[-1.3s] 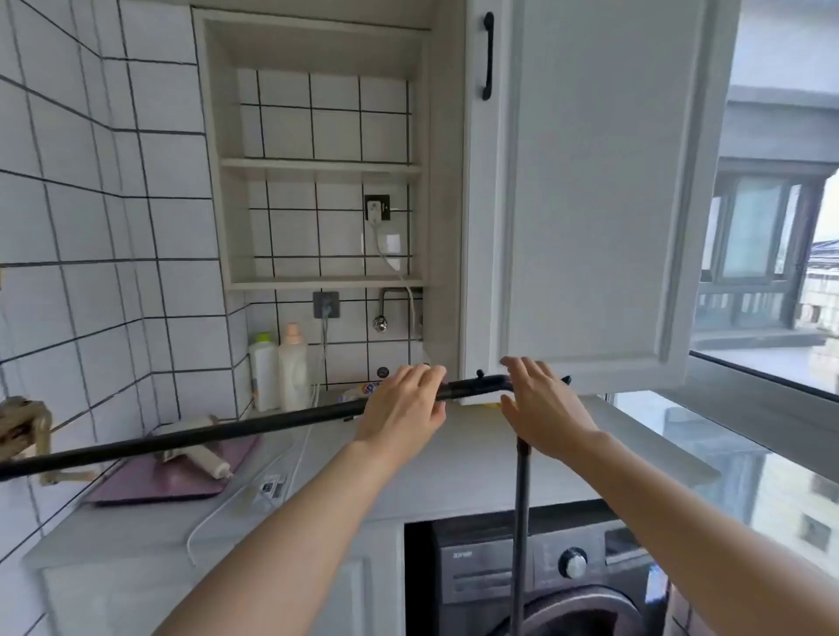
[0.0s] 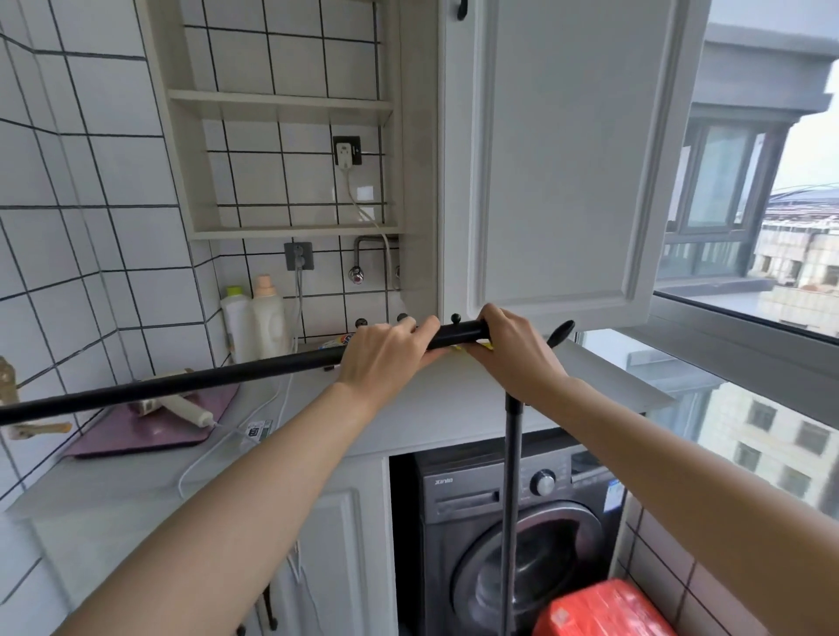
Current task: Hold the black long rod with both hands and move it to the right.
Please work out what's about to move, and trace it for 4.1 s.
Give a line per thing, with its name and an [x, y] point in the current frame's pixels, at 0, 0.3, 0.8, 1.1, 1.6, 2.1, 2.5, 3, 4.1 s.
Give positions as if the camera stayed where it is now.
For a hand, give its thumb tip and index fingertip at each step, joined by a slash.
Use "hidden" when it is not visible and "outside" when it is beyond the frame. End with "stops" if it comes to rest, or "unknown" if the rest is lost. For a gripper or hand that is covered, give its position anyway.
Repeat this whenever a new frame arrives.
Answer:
black metal clothes rack with long rod: [249, 370] [206, 396] [169, 470] outside hidden hidden hidden hidden hidden
left hand: [441, 341]/[421, 326] [436, 364]/[422, 346] [527, 457]/[513, 386] unknown
right hand: [465, 338]/[487, 336] [479, 363]/[507, 360] [579, 442]/[637, 453] unknown

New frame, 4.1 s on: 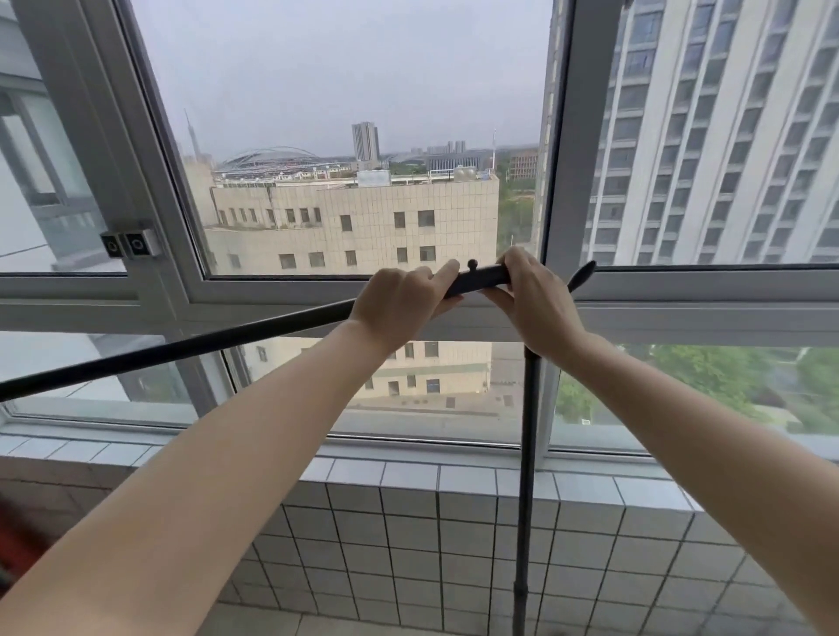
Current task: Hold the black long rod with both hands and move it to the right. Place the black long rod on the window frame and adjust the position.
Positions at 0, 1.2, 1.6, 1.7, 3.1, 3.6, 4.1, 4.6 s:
black metal clothes rack with long rod: [256, 330] [258, 354] [300, 346] [284, 350] [248, 334] [296, 306] [290, 315] [288, 314]
left hand: [455, 290]/[444, 260] [447, 325]/[431, 298] [284, 366]/[273, 322] [230, 375]/[220, 332] [24, 383]/[25, 355] [109, 329]/[113, 308] [101, 345]/[105, 324] [98, 351]/[99, 320]
right hand: [483, 281]/[504, 278] [549, 308]/[536, 245] [371, 339]/[345, 295] [319, 351]/[296, 307] [49, 361]/[70, 343] [130, 313]/[147, 303] [117, 324]/[131, 314] [121, 326]/[131, 315]

